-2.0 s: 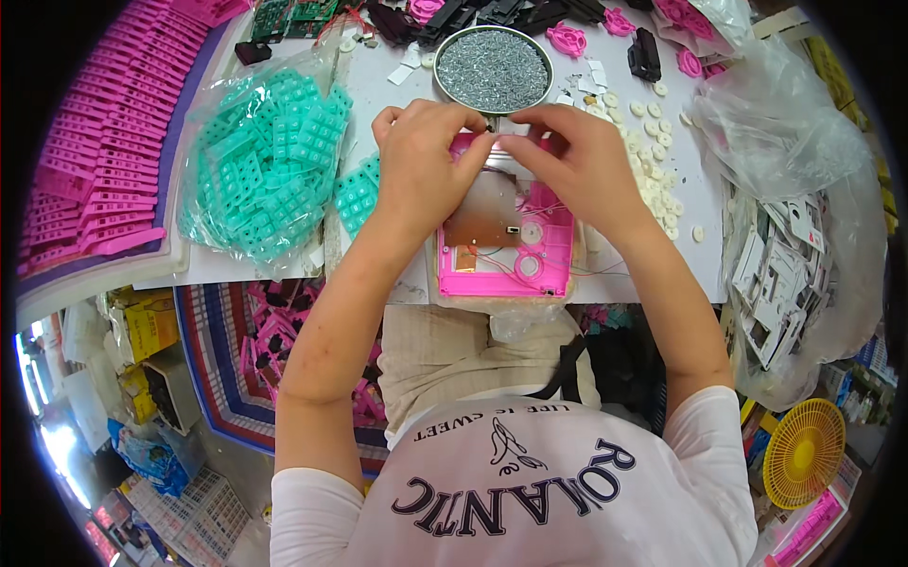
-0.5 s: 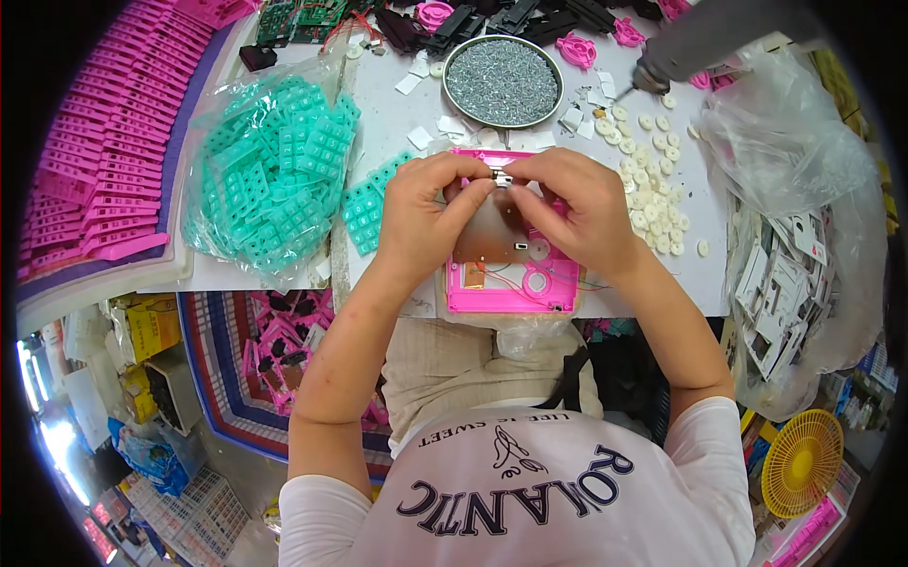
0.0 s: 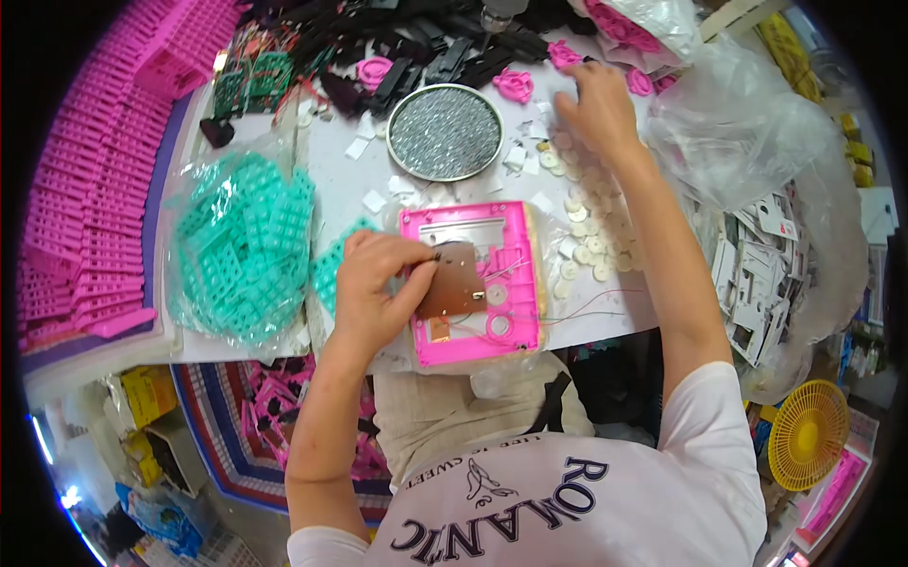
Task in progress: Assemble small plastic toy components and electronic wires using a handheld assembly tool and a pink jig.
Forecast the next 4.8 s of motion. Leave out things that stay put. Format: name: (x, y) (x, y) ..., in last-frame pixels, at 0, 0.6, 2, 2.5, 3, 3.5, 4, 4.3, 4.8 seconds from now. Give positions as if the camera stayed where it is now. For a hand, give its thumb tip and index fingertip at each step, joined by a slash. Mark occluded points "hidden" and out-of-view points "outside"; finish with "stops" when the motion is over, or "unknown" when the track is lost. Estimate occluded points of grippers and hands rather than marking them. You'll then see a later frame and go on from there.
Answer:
grey electric screwdriver: (501, 10) (501, 10) (501, 10) (501, 10) (501, 10) (501, 10) (501, 10) (686, 62) (681, 250)
black plastic roller mechanism: hidden (558, 274) (451, 258) (455, 276) (455, 284) (444, 291) (459, 282) stops
small wired contact switch: (437, 257) (441, 243) (435, 236) (442, 259) hidden hidden hidden hidden hidden
left hand: (428, 263)/(428, 257) (423, 253)/(425, 246) (417, 242)/(419, 235) (422, 262)/(423, 252) (421, 284)/(422, 274) (438, 259)/(430, 254) (435, 140)/(429, 134) (450, 131)/(440, 129) (463, 292)/(464, 282)
right hand: (564, 94)/(573, 70) (569, 275)/(549, 232) (488, 267)/(464, 227) (476, 296)/(457, 249) (477, 300)/(451, 271) (476, 300)/(453, 264) (676, 163)/(684, 118) (677, 36)/outside (649, 334)/(595, 205)

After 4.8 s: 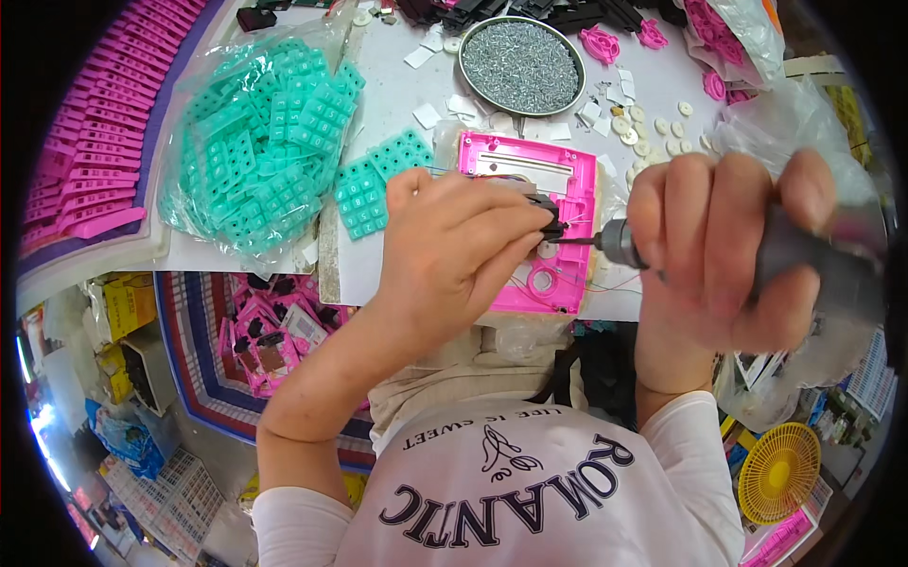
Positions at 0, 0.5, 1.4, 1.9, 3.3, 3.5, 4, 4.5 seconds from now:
grey electric screwdriver: (773, 255) (739, 287) (661, 207) (661, 200) (757, 58) stops
black plastic roller mechanism: (543, 215) (543, 215) (502, 228) (502, 235) (520, 157) stops
left hand: (526, 233)/(534, 222) (522, 260)/(519, 244) (498, 256)/(479, 212) (492, 262)/(480, 218) (507, 230)/(504, 151) (504, 228)/(504, 153) (499, 210)/(503, 151) (520, 76)/(512, 66)
right hand: (803, 327)/(817, 189) (727, 368)/(735, 226) (514, 216)/(537, 138) (517, 291)/(519, 96) (561, 189)/(548, 154) (567, 190)/(547, 154) (563, 184)/(541, 146) unknown

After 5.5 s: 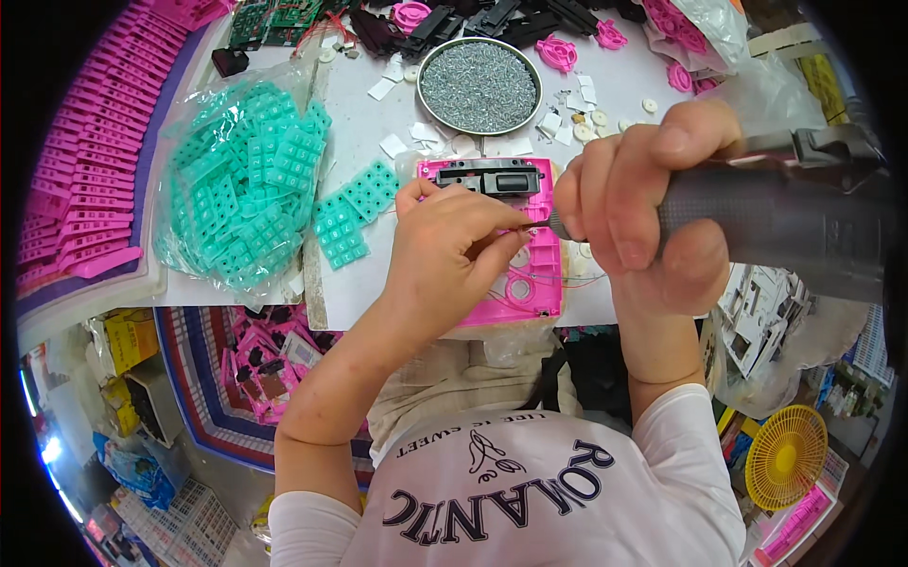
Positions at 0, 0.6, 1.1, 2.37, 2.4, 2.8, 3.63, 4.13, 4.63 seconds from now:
grey electric screwdriver: (752, 220) (701, 95) (643, 58) (700, 57) stops
black plastic roller mechanism: (490, 179) (516, 179) (510, 180) hidden hidden hidden hidden hidden hidden
pink wheel-shaped knob: (610, 35) (610, 35) hidden (513, 247) (514, 249) (518, 251) (515, 259) (519, 258) (530, 254)
left hand: (515, 240)/(518, 235) (499, 197)/(498, 183) (504, 198)/(506, 161) (501, 328)/(512, 271) (500, 331)/(510, 273) (423, 124)/(438, 106) outside outside unknown
right hand: (715, 241)/(650, 78) (592, 93)/(596, 63) (540, 96)/(528, 77) (522, 237)/(536, 233) (522, 237)/(535, 232) (531, 264)/(532, 224) (540, 269)/(534, 223) (550, 290)/(542, 242) (735, 257)/(741, 240)

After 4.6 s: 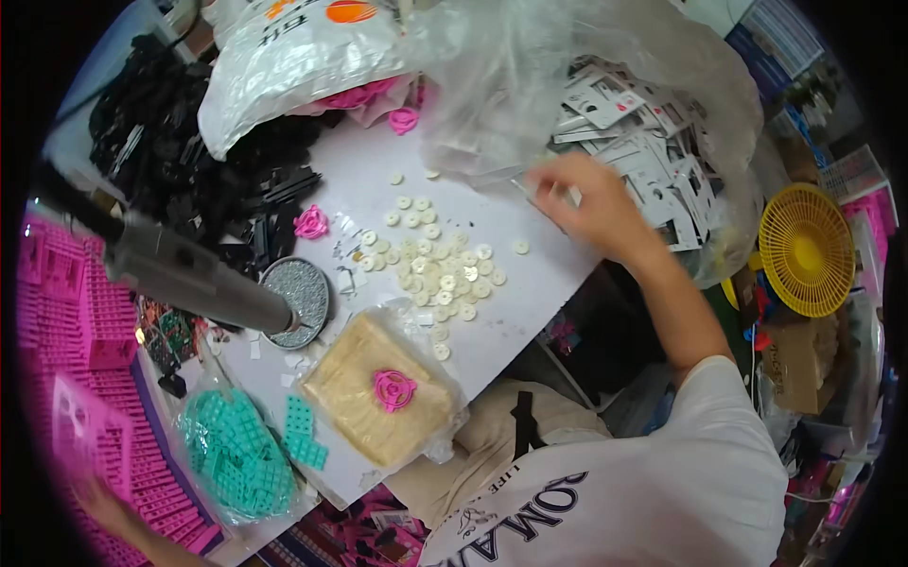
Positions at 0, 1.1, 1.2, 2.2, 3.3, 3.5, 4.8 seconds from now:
pink toy panel with keypad holes: (92, 442) (398, 425) (389, 425) (358, 424) (332, 423) (327, 423) (313, 430)
white printed faceplate: hidden (357, 418) (349, 424) (370, 442) (342, 443) (337, 445) (312, 457)
left hand: (86, 468)/(75, 463) (341, 452)/(332, 410) (336, 459)/(324, 418) (375, 463)/(289, 445) (342, 460)/(267, 453) (335, 462)/(263, 459) (402, 481)/(272, 457)
right hand: (540, 203)/(533, 182) (330, 383)/(281, 347) (344, 381)/(304, 332) (363, 411)/(349, 419) (413, 477)/(373, 434) (418, 479)/(373, 437) (419, 491)/(370, 455)

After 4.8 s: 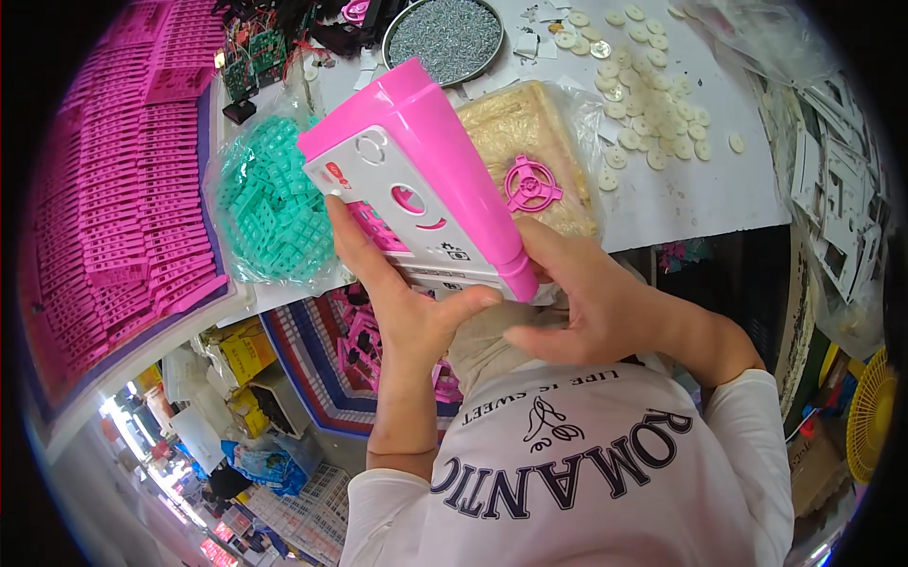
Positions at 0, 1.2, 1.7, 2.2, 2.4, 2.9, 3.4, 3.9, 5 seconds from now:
pink toy panel with keypad holes: (423, 177) (499, 182) (504, 189) (500, 179) stops
white printed faceplate: (397, 213) (485, 180) (494, 183) (479, 140) (481, 132) stops
small white plastic disc: hidden hidden hidden hidden hidden (612, 177) hidden hidden (531, 186)
left hand: (502, 300)/(341, 193) (433, 204)/(422, 175) (432, 225)/(445, 206) (462, 225)/(478, 196) (504, 238)/(517, 201) (497, 234)/(517, 198) (506, 233)/(518, 201) (503, 231)/(518, 200) (439, 40)/(425, 49)
right hand: (512, 325)/(482, 245) (561, 122)/(522, 99) (538, 171)/(499, 114) (535, 162)/(498, 110) (567, 127)/(550, 88) (628, 170)/(635, 170) (540, 177)/(546, 170) (541, 173)/(545, 164) outside

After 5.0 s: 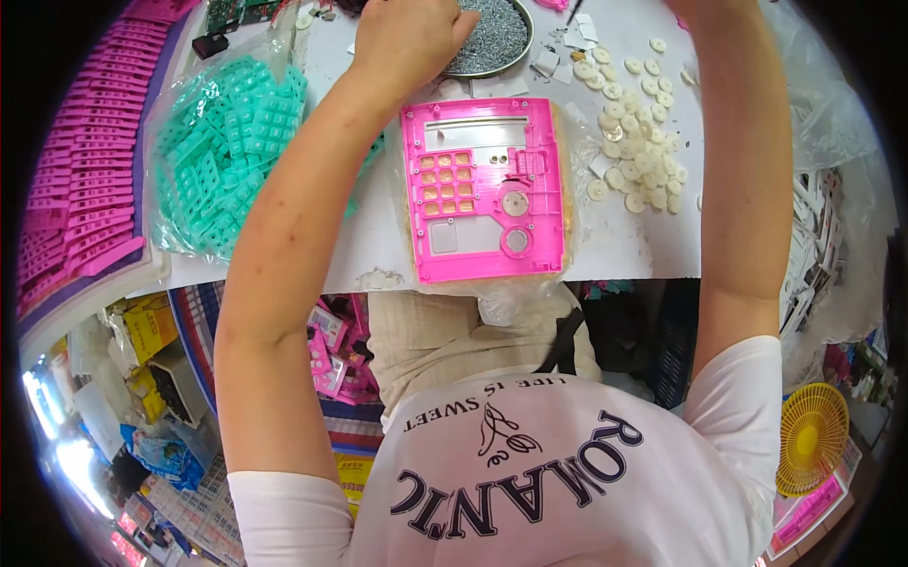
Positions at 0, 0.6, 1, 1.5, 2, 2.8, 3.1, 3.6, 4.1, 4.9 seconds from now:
grey electric screwdriver: hidden (756, 232) (727, 209) (713, 191) (648, 203) hidden (742, 8) hidden hidden hidden
teal rubber keypad: (327, 192) (327, 192) (327, 192) (327, 192) (327, 192) (327, 192) (327, 192) (334, 174) (352, 208) (414, 320)
left hand: (458, 28)/(438, 32) (517, 238)/(515, 230) (521, 229)/(511, 222) (517, 247)/(511, 200) (511, 239)/(509, 202) (257, 11)/(243, 15) outside/(261, 0) (333, 214)/(317, 178) (314, 188)/(285, 168) (386, 290)/(356, 229)

